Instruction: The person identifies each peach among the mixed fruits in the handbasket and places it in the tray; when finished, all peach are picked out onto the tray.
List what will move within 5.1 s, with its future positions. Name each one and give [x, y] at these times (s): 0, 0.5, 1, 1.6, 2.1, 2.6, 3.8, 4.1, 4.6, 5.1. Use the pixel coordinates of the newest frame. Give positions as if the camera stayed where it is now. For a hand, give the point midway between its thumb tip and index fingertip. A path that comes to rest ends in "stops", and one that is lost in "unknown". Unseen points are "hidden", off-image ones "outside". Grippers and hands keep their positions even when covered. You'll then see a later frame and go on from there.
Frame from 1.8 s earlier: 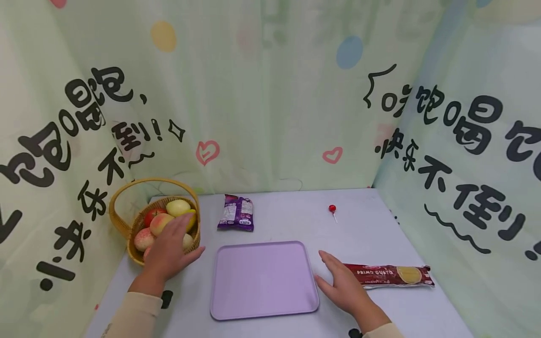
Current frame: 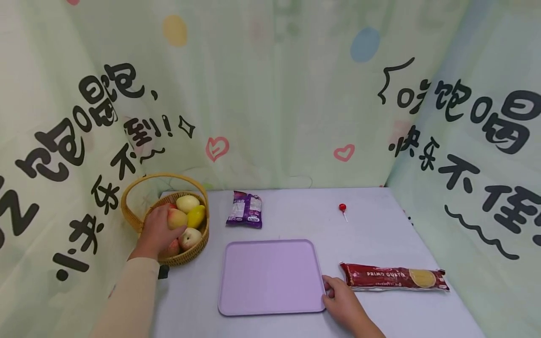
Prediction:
yellow-orange peach: [176, 219] [177, 219] [178, 219] [175, 219] [177, 221] [181, 223] [207, 229] [213, 233] [220, 240] [227, 246]
left hand: [187, 215] [189, 216] [190, 217] [187, 217] [189, 218] [195, 221] [223, 227] [227, 230] [234, 236] [240, 243]

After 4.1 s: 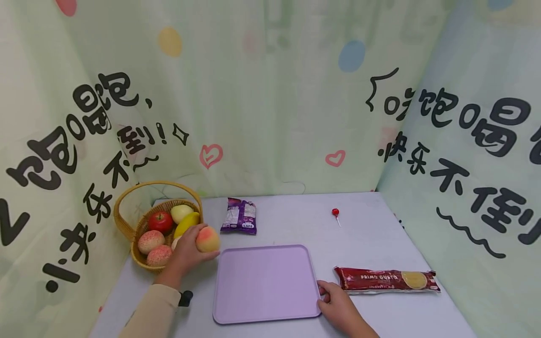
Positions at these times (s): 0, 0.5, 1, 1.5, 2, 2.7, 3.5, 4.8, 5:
yellow-orange peach: [207, 239] [215, 246] [222, 252] [226, 255] [231, 259] stops
left hand: [222, 236] [229, 242] [235, 249] [239, 253] [244, 257] [245, 256] [236, 253] [204, 235] [202, 236]

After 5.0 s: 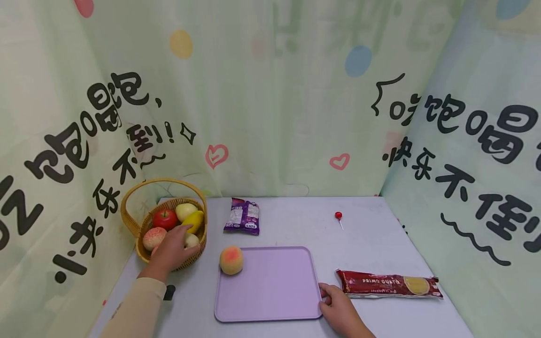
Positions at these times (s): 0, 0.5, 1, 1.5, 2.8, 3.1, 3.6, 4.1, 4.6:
pale cream peach with pink tip: [190, 242] [190, 242] [190, 242] [189, 242] [189, 237] [189, 237] [189, 236] [191, 233] [196, 231]

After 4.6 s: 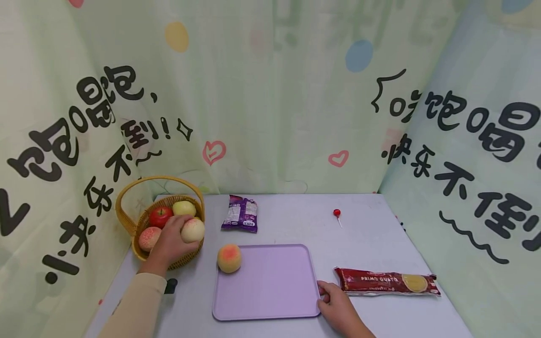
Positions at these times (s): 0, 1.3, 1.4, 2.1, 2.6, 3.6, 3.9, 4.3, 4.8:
pale cream peach with pink tip: [193, 230] [215, 233] [217, 234] [232, 238] [243, 243] [260, 253] [262, 256] stops
left hand: [206, 228] [230, 232] [232, 233] [245, 236] [256, 242] [271, 251] stops

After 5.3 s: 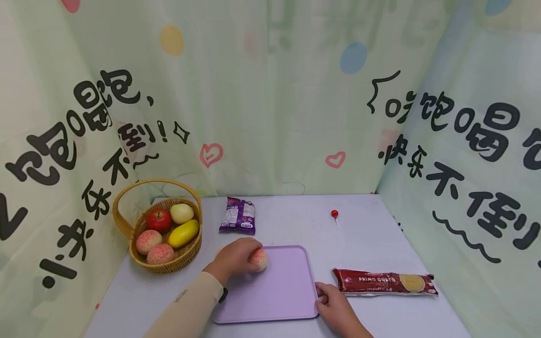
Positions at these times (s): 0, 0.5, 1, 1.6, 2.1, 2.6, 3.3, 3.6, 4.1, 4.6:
left hand: [269, 256] [258, 253] [240, 247] [218, 240] [196, 237] [188, 239] [179, 245] stops

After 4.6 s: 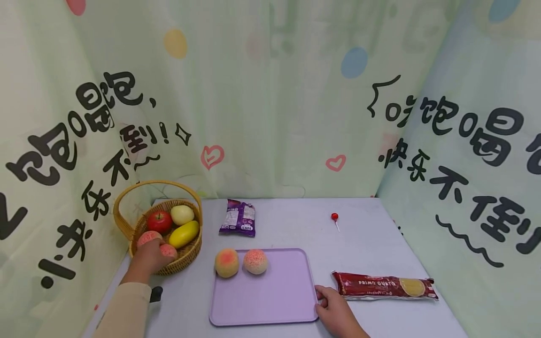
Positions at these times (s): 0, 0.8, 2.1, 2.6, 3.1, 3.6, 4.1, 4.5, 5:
speckled pink peach: [167, 253] [166, 250] [171, 242] [175, 242] [188, 246] [197, 251] [206, 258] [214, 267] [218, 273]
left hand: [179, 249] [181, 248] [186, 239] [189, 238] [202, 241] [212, 246] [221, 253] [228, 262] [232, 268]

